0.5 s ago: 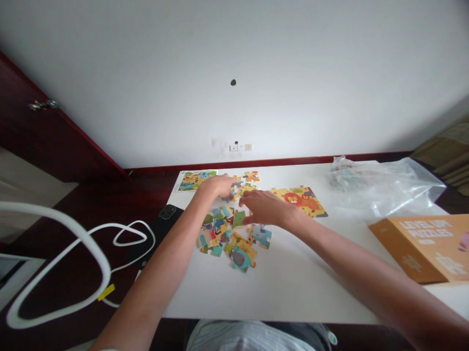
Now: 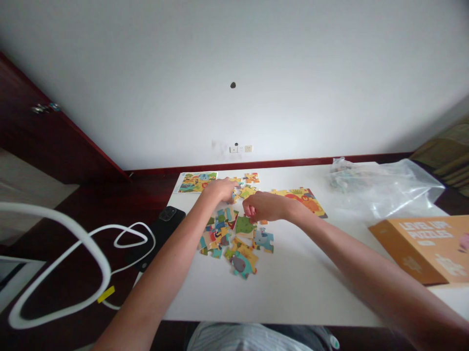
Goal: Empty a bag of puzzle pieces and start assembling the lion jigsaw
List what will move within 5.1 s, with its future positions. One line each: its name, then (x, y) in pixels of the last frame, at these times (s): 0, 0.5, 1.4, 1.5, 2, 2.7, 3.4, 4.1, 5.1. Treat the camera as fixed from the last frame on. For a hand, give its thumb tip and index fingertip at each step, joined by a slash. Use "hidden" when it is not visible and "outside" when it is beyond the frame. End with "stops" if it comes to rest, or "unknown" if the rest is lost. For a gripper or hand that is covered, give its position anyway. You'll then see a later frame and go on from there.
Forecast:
green puzzle piece: (244, 225) (262, 187) (295, 164) (299, 168) (298, 172) stops
yellow puzzle piece: (247, 192) (247, 192) (247, 192) (247, 192) (247, 192) (250, 190) (221, 179) hidden (241, 184)
teal and orange puzzle piece: hidden hidden (259, 197) (259, 197) (259, 197) (259, 197) (254, 194) (242, 219) (242, 219)
left hand: (234, 204)/(240, 188) (253, 181)/(263, 172) (251, 187)/(254, 183) (250, 188)/(251, 184) (243, 186)/(244, 180) (245, 196)/(252, 181) (226, 182)/(224, 168) (231, 181)/(229, 168) (244, 190)/(248, 183)
right hand: (253, 221)/(248, 219) (268, 181)/(259, 180) (300, 165)/(294, 157) (304, 168)/(298, 161) (302, 173)/(298, 168) (269, 179)/(265, 176) (256, 197)/(248, 188) (260, 185)/(256, 183) (262, 221)/(262, 220)

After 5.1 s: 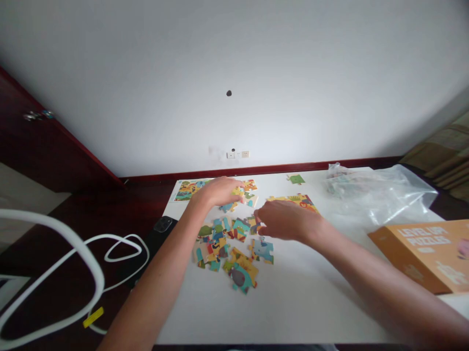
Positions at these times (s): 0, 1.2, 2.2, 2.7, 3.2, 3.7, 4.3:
teal puzzle piece with gray patch: (240, 278) hidden (247, 213) (249, 214) (247, 211) stops
left hand: (242, 198)/(246, 191) (235, 206)/(241, 207) (228, 202)/(233, 201) (225, 200)/(230, 200) stops
right hand: (261, 230)/(261, 229) (236, 270)/(226, 257) (254, 223)/(239, 211) (250, 220)/(244, 216) (237, 237)/(235, 231) (223, 254)/(223, 238) (257, 216)/(247, 207)

